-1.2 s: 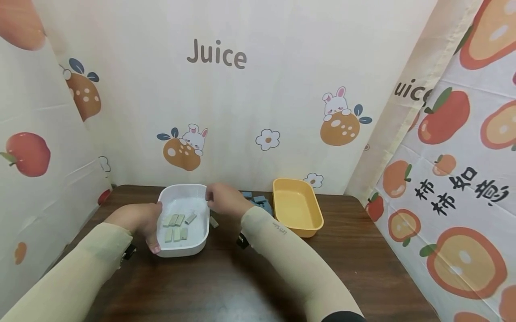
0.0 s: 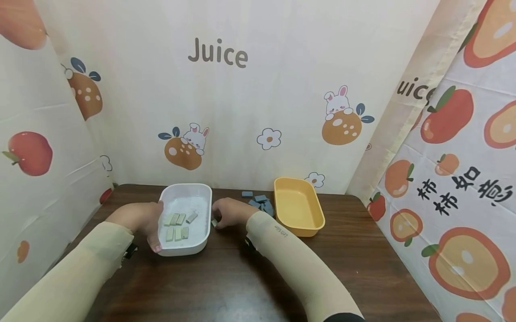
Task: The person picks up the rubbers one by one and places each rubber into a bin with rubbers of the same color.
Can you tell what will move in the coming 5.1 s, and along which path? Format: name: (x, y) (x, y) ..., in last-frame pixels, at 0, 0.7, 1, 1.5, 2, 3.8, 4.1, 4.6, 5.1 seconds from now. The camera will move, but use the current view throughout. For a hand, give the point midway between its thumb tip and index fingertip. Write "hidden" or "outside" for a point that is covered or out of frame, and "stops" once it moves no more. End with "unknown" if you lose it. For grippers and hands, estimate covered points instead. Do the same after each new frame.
pale green rubber: (214, 222) (214, 210) (209, 207) (194, 223) hidden (197, 234) stops
right hand: (214, 225) (213, 213) (207, 211) (192, 226) (190, 231) (273, 203) (303, 204) (315, 221) (313, 216)

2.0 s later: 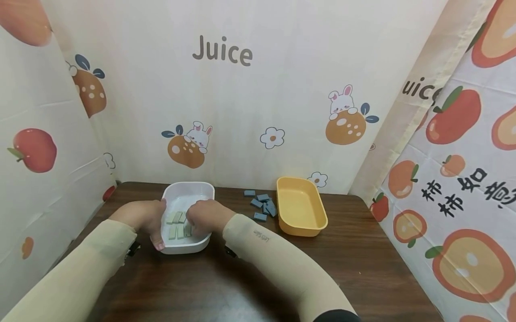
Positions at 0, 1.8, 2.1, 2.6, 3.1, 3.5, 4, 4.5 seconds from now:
right hand: (193, 230) (276, 202) (306, 203) (317, 221) (315, 216) (316, 211) (316, 216) (318, 219)

